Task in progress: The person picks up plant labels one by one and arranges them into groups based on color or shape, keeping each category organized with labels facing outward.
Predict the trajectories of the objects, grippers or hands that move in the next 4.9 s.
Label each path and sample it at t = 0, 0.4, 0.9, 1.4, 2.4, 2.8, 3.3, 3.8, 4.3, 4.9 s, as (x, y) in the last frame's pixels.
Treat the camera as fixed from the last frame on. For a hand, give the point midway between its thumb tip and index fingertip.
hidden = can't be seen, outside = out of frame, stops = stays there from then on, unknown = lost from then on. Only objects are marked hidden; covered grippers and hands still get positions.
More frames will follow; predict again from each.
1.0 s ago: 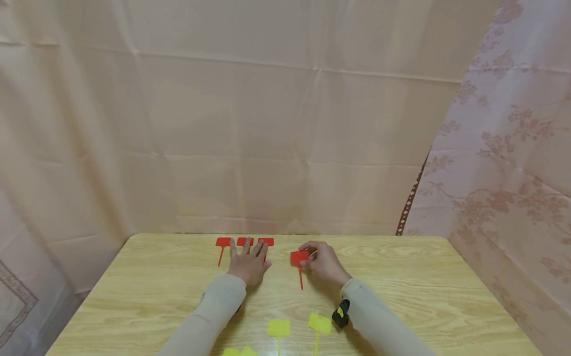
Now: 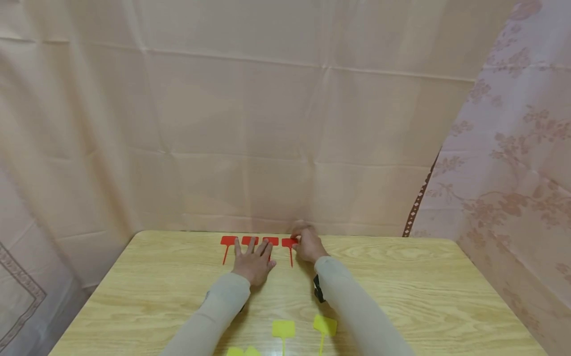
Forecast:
red T-shaped plant label: hidden hidden hidden hidden hidden (281, 355) (290, 344) (300, 295) (316, 262) (311, 245)
yellow T-shaped plant label: (284, 329) (284, 329) (284, 329) (284, 329) (288, 323) stops
yellow T-shaped plant label: (235, 352) (235, 352) (235, 352) (235, 352) (271, 343) (277, 344) (285, 345) (293, 346) stops
right hand: (292, 243) (293, 243) (284, 285) outside outside outside (287, 346) (300, 296) (319, 262) (314, 245)

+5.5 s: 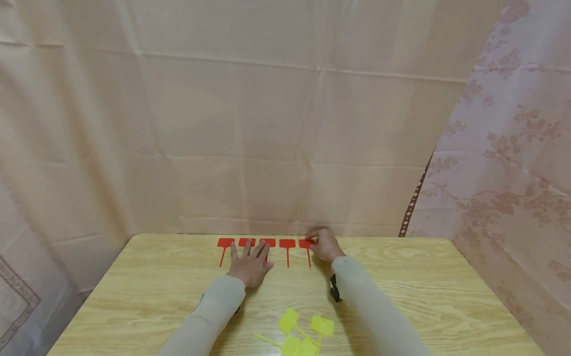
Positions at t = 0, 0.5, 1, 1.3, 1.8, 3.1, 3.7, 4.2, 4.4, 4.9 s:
yellow T-shaped plant label: (288, 320) (288, 320) (288, 320) (288, 320) (288, 320) (291, 325) (289, 316) (238, 295) (225, 291) (219, 287)
right hand: (310, 244) (309, 243) (314, 257) (314, 266) (312, 300) (294, 326) (287, 312) (241, 294) (231, 291) (226, 286)

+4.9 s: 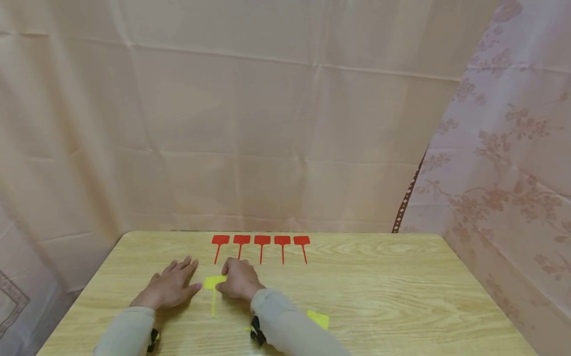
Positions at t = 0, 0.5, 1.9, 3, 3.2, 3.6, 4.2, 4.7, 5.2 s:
yellow T-shaped plant label: hidden hidden (280, 345) (271, 296) (263, 290) (241, 279) (237, 277) stops
left hand: (201, 272) (201, 271) (209, 286) stops
right hand: (221, 282) (219, 280) (286, 346) (271, 292) (264, 286) (247, 276) (241, 277) (254, 275) (313, 315)

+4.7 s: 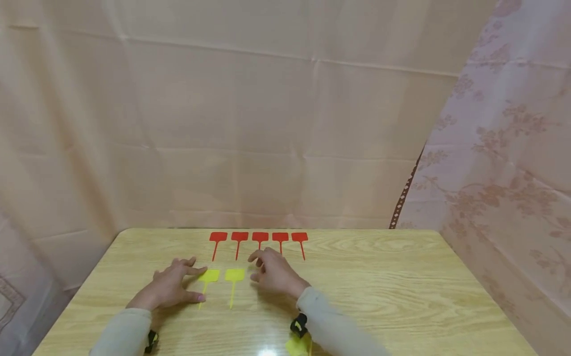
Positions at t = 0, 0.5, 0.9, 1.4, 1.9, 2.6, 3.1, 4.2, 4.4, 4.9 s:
yellow T-shaped plant label: (314, 317) (314, 317) (315, 321) (314, 313) (313, 313) (296, 292) (262, 282) (260, 277) stops
right hand: (252, 272) (311, 311) (320, 325) (318, 314) (319, 312) (300, 293) (266, 283) (295, 334) (298, 341) (297, 341)

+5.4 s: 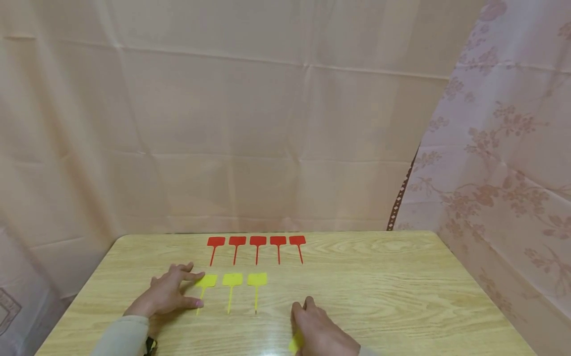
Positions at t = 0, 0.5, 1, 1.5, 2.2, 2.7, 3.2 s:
yellow T-shaped plant label: (296, 342) (299, 335) (301, 321) (298, 311) (281, 282) (279, 281) hidden
right hand: (294, 343) (298, 336) (297, 325) (297, 306) (281, 277) (282, 282) unknown

